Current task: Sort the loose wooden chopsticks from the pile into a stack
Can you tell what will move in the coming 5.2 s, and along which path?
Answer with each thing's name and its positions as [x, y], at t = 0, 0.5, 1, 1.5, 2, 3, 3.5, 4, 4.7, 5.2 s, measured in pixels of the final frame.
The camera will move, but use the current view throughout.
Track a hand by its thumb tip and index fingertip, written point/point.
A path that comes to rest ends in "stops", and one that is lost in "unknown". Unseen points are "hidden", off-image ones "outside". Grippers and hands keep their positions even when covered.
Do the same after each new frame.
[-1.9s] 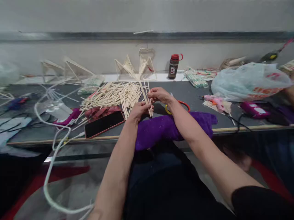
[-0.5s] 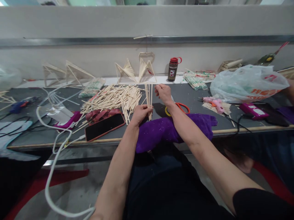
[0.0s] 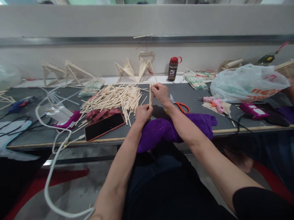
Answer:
small bundle of wooden chopsticks: [151, 101] [144, 101] [145, 101] [146, 107] [143, 105] [139, 105] stops
left hand: [152, 108]/[152, 111] [149, 105]/[149, 104] [151, 107]/[150, 107] [143, 100]/[144, 100] [139, 98]/[139, 99] [135, 98]/[135, 100] [138, 99]/[138, 102] stops
right hand: [153, 88]/[153, 90] [152, 93]/[152, 94] [143, 100]/[144, 103] [143, 108]/[147, 112] [144, 108]/[147, 111] [147, 104]/[146, 105] [146, 108]/[146, 110] [147, 109]/[146, 110] [150, 104]/[151, 104] [149, 108]/[146, 108]

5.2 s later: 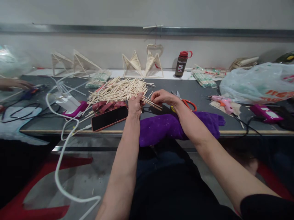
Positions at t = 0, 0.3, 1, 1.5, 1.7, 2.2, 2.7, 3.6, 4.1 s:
right hand: [155, 103]/[152, 102] [152, 103]/[151, 104] [151, 103]/[153, 104] [155, 99]/[154, 98] [156, 100]/[153, 99] [150, 102]/[152, 103] [149, 104]/[152, 105] [155, 95]/[154, 94] [151, 96]/[150, 95]

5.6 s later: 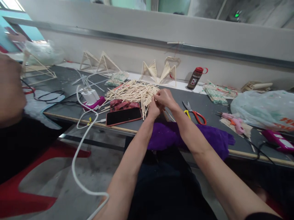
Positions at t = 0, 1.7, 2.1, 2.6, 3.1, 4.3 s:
right hand: [156, 97]/[157, 100] [163, 90]/[163, 95] [163, 95]/[163, 96] [162, 94]/[166, 97] [161, 91]/[163, 95] [162, 94]/[161, 98]

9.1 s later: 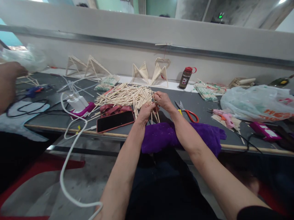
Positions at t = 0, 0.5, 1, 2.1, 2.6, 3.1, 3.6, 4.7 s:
small bundle of wooden chopsticks: [154, 106] [153, 107] [151, 108] [150, 108] [147, 105] [154, 98] [155, 101] [155, 104]
left hand: [158, 104]/[157, 107] [159, 105]/[157, 105] [150, 101]/[153, 101] [149, 101]/[150, 100] [144, 98]/[144, 97] [157, 98]/[159, 99] [150, 95]/[151, 94] [150, 97]/[153, 97]
right hand: [155, 96]/[155, 100] [164, 94]/[164, 97] [159, 96]/[159, 97] [153, 106]/[153, 108] [155, 100]/[155, 102] [163, 96]/[162, 97] [166, 104]/[165, 106] [165, 109]/[163, 110]

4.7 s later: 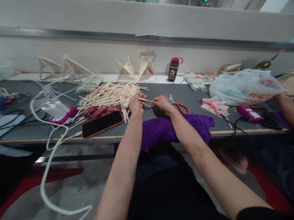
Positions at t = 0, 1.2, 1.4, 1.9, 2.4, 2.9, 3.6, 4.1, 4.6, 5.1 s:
small bundle of wooden chopsticks: [143, 101] [141, 100] [140, 100] [139, 103] [129, 100] [135, 100] [134, 102] [137, 102] [137, 101] [134, 100]
left hand: [137, 94]/[139, 94] [133, 93]/[136, 92] [133, 93]/[135, 92] [131, 92]/[134, 94] [116, 97]/[118, 95] [138, 91]/[137, 95] [136, 93]/[135, 97] [140, 95]/[141, 95] [144, 95]/[144, 97] [135, 92]/[137, 96]
right hand: [154, 105]/[152, 106] [150, 105]/[151, 107] [148, 107]/[150, 108] [148, 110]/[149, 110] [165, 101]/[165, 101] [149, 105]/[148, 106] [147, 108]/[148, 109] [149, 103]/[151, 105] [147, 105]/[148, 106] [158, 111]/[158, 112]

